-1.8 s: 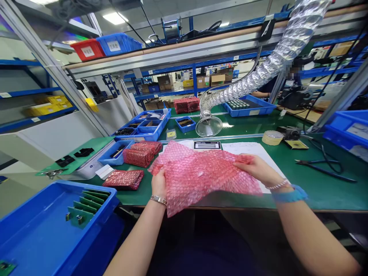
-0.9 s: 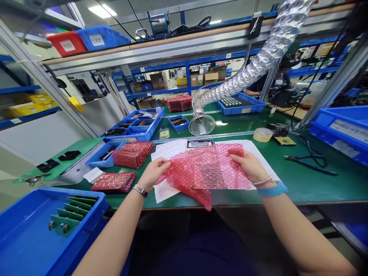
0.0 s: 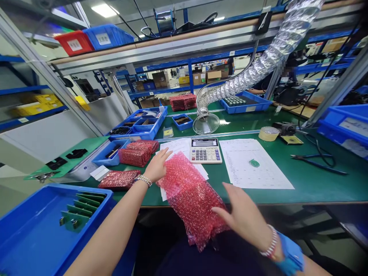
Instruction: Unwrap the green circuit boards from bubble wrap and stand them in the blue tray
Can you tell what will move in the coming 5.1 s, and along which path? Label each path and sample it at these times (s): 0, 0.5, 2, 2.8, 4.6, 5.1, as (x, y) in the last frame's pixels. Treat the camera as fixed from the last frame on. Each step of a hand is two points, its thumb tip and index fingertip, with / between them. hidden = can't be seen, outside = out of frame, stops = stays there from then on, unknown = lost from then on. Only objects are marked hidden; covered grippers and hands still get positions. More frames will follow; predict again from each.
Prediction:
pink bubble wrap sheet: (190, 199) (216, 254) (186, 214) (182, 226) (267, 230) hidden
pink bubble wrap packet: (119, 180) (119, 180) (119, 180) (119, 180) (119, 180) (126, 187)
right hand: (214, 210)/(220, 188) (231, 240)/(230, 248) (192, 202)/(193, 200) (186, 215)/(192, 211) (269, 235)/(271, 235) (327, 259)/(330, 264)

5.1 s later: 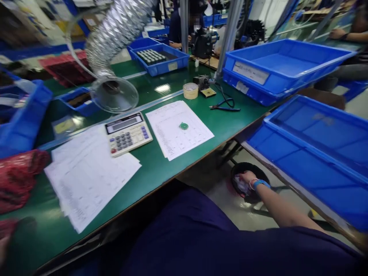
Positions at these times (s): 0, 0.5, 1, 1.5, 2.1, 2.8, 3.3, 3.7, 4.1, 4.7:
pink bubble wrap packet: (10, 251) (15, 272) outside outside outside outside outside outside outside outside
right hand: (239, 170)/(240, 172) (157, 228)/(148, 225) outside outside outside outside outside outside outside (91, 260)/(96, 266)

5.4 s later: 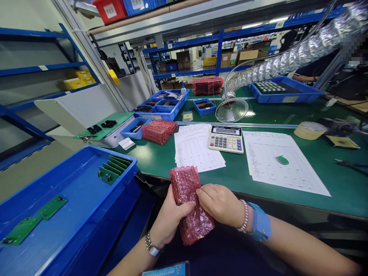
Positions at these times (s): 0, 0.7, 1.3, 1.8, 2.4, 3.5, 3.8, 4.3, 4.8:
pink bubble wrap packet: (191, 205) (187, 198) (191, 206) (191, 205) (199, 197) (192, 198) (199, 208) (198, 207) (193, 205)
pair of green circuit boards: hidden hidden hidden (200, 192) (190, 198) (182, 208) (183, 221) (185, 212) (174, 212)
left hand: (196, 201)/(186, 180) (185, 198)/(175, 177) (191, 201)/(184, 182) (185, 203)/(185, 183) (188, 193)/(197, 188) (182, 196)/(181, 176) (177, 194)/(188, 185) (187, 217)/(187, 196) (180, 207)/(181, 195)
right hand: (200, 198)/(198, 198) (208, 179)/(203, 177) (205, 190)/(198, 186) (207, 170)/(206, 175) (204, 174)/(201, 174) (189, 208)/(186, 186) (194, 221)/(194, 194) (193, 218)/(195, 188) (187, 216)/(189, 186)

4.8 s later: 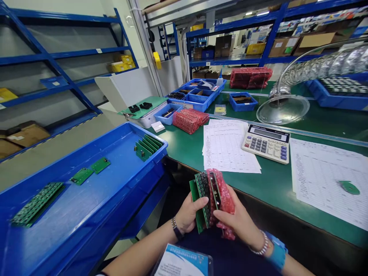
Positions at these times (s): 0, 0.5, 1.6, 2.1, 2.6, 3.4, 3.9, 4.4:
pink bubble wrap packet: (221, 202) (230, 185) (233, 188) (232, 191) (232, 194) (224, 198) (229, 193) (229, 199)
pair of green circuit boards: (201, 202) (184, 190) (133, 163) (138, 155) stops
green circuit board: (215, 192) (235, 181) (243, 181) (242, 185) (240, 190) (204, 195) (104, 159) (134, 160)
green circuit board: hidden hidden hidden hidden hidden (223, 187) (241, 180) (241, 187)
left hand: (207, 200)/(208, 188) (173, 189)/(187, 174) (132, 152)/(136, 155) (134, 150)/(137, 152) (136, 148)/(131, 143) (201, 184)/(205, 178) (109, 153)/(118, 150) (133, 148)/(139, 155)
right hand: (215, 210)/(218, 182) (240, 178)/(230, 171) (243, 186)/(226, 178) unknown

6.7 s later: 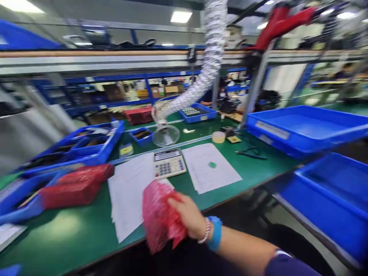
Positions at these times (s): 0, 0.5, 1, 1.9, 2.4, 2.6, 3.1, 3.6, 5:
pink bubble wrap packet: (162, 215) (186, 168) (183, 174) stops
pink bubble wrap packet: (70, 189) (70, 189) (75, 190) outside outside outside outside outside outside
right hand: (166, 203)/(161, 204) (186, 159)/(201, 146) unknown

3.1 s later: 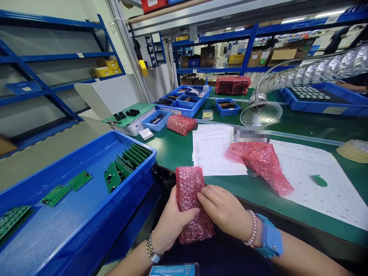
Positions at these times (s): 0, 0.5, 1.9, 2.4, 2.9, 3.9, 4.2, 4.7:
pink bubble wrap packet: (193, 205) (194, 204) (198, 206) (198, 201) (195, 201) (217, 214) (223, 211) (220, 203)
stack of green circuit boards: hidden hidden hidden hidden (206, 196) (199, 216) (199, 216) (203, 218)
left hand: (199, 208)/(189, 184) (200, 209)/(190, 184) (202, 211)/(194, 185) (200, 206)/(190, 181) (189, 205)/(182, 180) (200, 212)/(203, 193) (197, 214)/(201, 192) (202, 216)/(200, 195)
right hand: (203, 204)/(197, 198) (203, 200)/(201, 201) (207, 205)/(202, 199) (220, 180)/(222, 187) (224, 173)/(218, 186) (213, 190)/(210, 197) (222, 184)/(216, 188) (224, 180)/(233, 191)

